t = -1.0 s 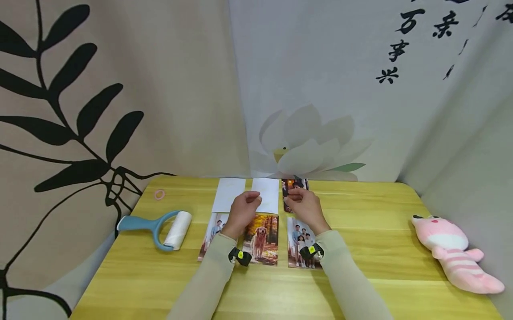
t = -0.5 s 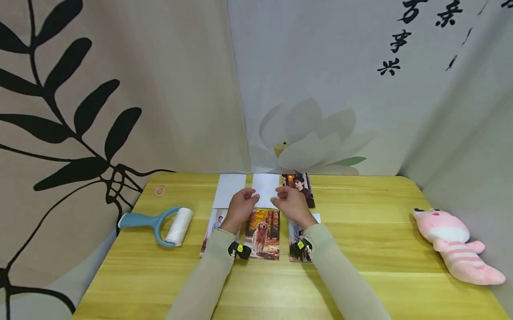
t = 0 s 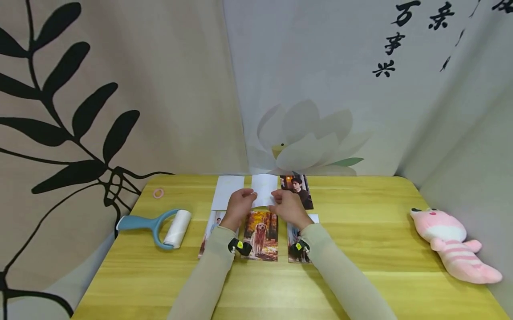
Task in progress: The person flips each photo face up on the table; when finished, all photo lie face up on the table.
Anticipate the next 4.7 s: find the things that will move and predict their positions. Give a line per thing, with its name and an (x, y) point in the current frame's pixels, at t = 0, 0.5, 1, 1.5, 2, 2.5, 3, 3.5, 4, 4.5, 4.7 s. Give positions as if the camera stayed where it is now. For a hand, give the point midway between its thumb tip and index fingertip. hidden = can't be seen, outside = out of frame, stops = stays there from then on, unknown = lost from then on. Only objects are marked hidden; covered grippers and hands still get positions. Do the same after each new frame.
man's close-up portrait photo: (265, 190) (265, 190) (262, 192) (263, 189) (262, 188) (261, 188) (261, 182) (262, 173) (265, 178) stops
left hand: (250, 192) (249, 193) (246, 194) (245, 192) (242, 191) (245, 191) (248, 187) (258, 187) (268, 194) (259, 192) (249, 190)
right hand: (265, 200) (263, 200) (260, 201) (261, 198) (260, 195) (261, 196) (260, 194) (258, 183) (261, 194) (263, 192) (264, 189)

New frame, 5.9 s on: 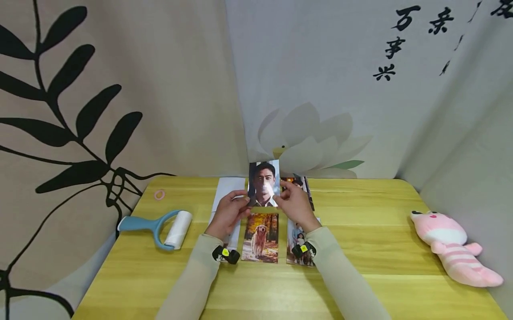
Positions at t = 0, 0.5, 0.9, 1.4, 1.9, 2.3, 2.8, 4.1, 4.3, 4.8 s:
left hand: (244, 196) (245, 196) (247, 200) (247, 200) (246, 201) (245, 200) (232, 199) (214, 198) (214, 198) (209, 195)
right hand: (271, 189) (272, 193) (274, 196) (272, 198) (272, 200) (268, 199) (254, 199) (234, 205) (233, 204) (231, 201)

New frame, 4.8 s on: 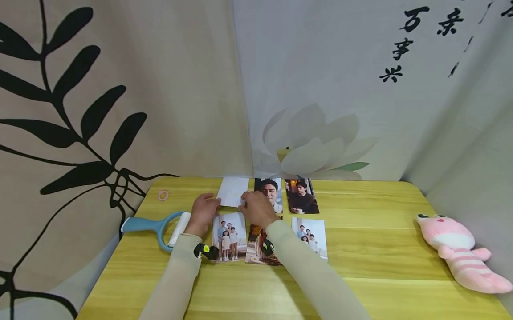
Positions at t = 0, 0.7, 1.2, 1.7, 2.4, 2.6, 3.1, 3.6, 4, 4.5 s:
autumn dog photo: (232, 192) (232, 187) (242, 181) (247, 183) (244, 183) (245, 183) (247, 180) (244, 181) (240, 185) (236, 190)
left hand: (212, 196) (216, 192) (233, 190) (247, 196) (247, 200) (240, 196) (228, 199) (227, 197) (221, 197) (217, 199)
right hand: (235, 203) (235, 202) (236, 194) (243, 193) (250, 194) (251, 193) (254, 188) (251, 191) (248, 195) (244, 201)

